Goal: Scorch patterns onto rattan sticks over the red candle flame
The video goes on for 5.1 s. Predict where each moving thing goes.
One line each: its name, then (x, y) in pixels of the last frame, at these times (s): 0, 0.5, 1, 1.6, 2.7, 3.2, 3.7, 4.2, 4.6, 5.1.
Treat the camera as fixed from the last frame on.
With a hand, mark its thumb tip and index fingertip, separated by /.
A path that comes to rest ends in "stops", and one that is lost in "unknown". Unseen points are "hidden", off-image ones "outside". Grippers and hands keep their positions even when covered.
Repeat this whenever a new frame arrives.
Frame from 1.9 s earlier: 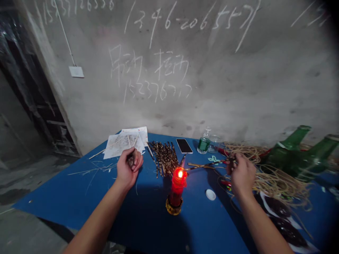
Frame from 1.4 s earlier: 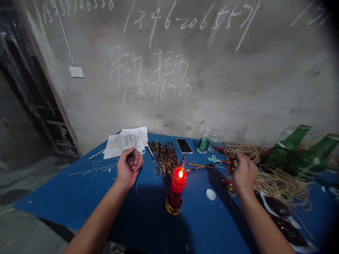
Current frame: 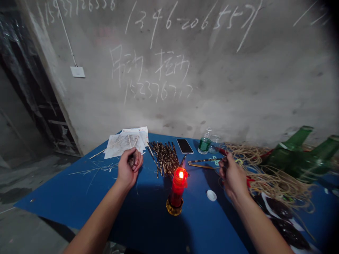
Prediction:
scorch-patterned rattan stick: (207, 160) (190, 147) hidden hidden hidden hidden hidden hidden hidden hidden
pale rattan stick: hidden hidden hidden hidden hidden (142, 170) (144, 170) (148, 160) (167, 172) (176, 162)
left hand: (136, 148)/(134, 164) (139, 148)/(137, 164) (139, 148)/(137, 164) (140, 148)/(139, 164) (149, 164)/(143, 167) (145, 172)/(145, 164) (140, 173)/(144, 167) (144, 163)/(147, 159) (164, 171)/(168, 169) (161, 161)/(160, 162)
right hand: (227, 151)/(223, 161) (212, 154)/(211, 155) (189, 170)/(185, 158) (187, 174)/(183, 164) (185, 174)/(182, 169) (186, 174)/(182, 169) (185, 175)/(181, 170) (185, 174)/(182, 168) (185, 173)/(181, 165) (193, 165)/(192, 165)

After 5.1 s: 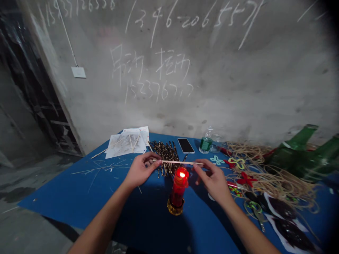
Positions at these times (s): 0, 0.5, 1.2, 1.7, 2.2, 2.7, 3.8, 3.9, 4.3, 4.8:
pale rattan stick: (177, 162) (180, 161) (177, 158) (167, 163) (168, 165) stops
left hand: (162, 161)/(161, 162) (158, 157)/(157, 159) (148, 148)/(149, 155) (136, 148)/(135, 153) (133, 146)/(132, 154) (135, 147)/(133, 155) stops
right hand: (194, 165)/(193, 164) (194, 165)/(194, 163) (206, 160)/(205, 166) (199, 171)/(198, 175) (197, 176)/(195, 176) (197, 175)/(196, 177) (200, 174)/(199, 183) (200, 174)/(199, 184) (199, 176)/(199, 186) (200, 176)/(200, 187)

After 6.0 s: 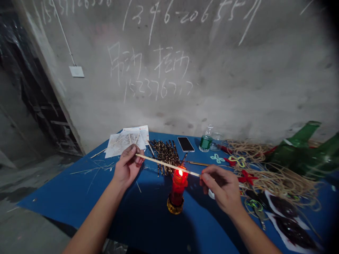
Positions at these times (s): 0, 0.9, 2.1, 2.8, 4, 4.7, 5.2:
pale rattan stick: (169, 166) (169, 168) (172, 168) (174, 169) (177, 169) (181, 170) (183, 170)
left hand: (138, 148)/(135, 157) (136, 149)/(135, 159) (139, 152)/(137, 161) (139, 155)/(141, 161) (141, 158)/(143, 165) (144, 164)/(144, 167) (144, 165)/(145, 167)
right hand: (201, 174)/(201, 181) (200, 174)/(202, 185) (205, 172)/(206, 186) (208, 170)/(208, 184) (214, 167)/(215, 183) (217, 165)/(220, 182) (219, 165)/(222, 182)

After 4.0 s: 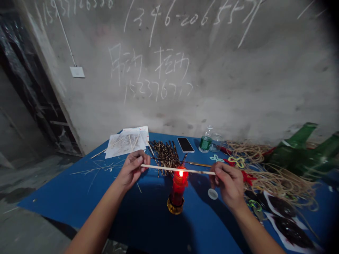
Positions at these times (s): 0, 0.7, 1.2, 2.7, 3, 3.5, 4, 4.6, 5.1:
left hand: (142, 158)/(144, 165) (145, 164)/(146, 167) (146, 165)/(146, 167) (143, 163)/(144, 167) (143, 161)/(144, 168) (145, 160)/(140, 170) (144, 160)/(138, 170) (143, 154)/(136, 167) (143, 151)/(135, 163)
right hand: (214, 167)/(215, 183) (217, 166)/(220, 182) (219, 166)/(222, 182) (216, 166)/(217, 184) (214, 165)/(218, 186) (212, 165)/(217, 188) (211, 166)/(211, 190) (209, 172)/(209, 187) (206, 175)/(208, 189)

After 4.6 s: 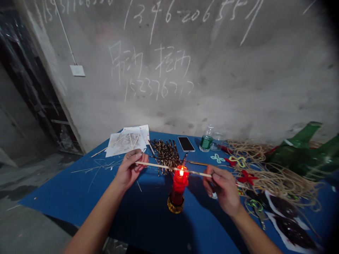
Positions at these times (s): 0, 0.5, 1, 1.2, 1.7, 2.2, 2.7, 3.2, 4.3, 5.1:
pale rattan stick: (174, 169) (172, 167) (170, 166) (170, 166) (169, 165) (168, 165) (168, 166) (171, 167) (184, 169) (197, 166)
left hand: (143, 153)/(136, 166) (143, 150)/(135, 162) (142, 147)/(135, 160) (142, 146)/(135, 159) (140, 144)/(135, 158) (137, 144)/(132, 162) (132, 144)/(132, 163) (135, 146)/(135, 165) (146, 159)/(148, 165) (149, 163)/(150, 171)
right hand: (209, 172)/(210, 186) (207, 174)/(208, 189) (204, 174)/(207, 191) (204, 174)/(207, 191) (202, 176)/(205, 193) (203, 173)/(204, 193) (205, 171)/(204, 192) (210, 166)/(208, 192) (223, 156)/(224, 180) (231, 151)/(231, 173)

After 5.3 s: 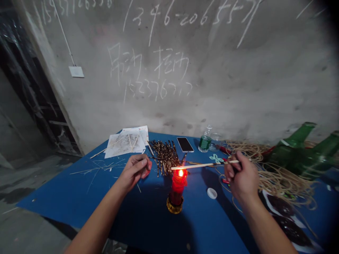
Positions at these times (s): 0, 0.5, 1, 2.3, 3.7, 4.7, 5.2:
pale rattan stick: (205, 165) (212, 165) (212, 166) (211, 166) (203, 167) (198, 168) (195, 168)
left hand: (147, 160)/(148, 170) (147, 161)/(147, 170) (147, 162)/(147, 171) (148, 162)/(147, 171) (148, 160)/(147, 171) (146, 151)/(142, 165) (144, 149)/(140, 163)
right hand: (236, 149)/(239, 170) (239, 150)/(245, 167) (238, 150)/(245, 167) (237, 150)/(242, 168) (227, 151)/(233, 170) (224, 151)/(229, 171) (223, 152)/(226, 172)

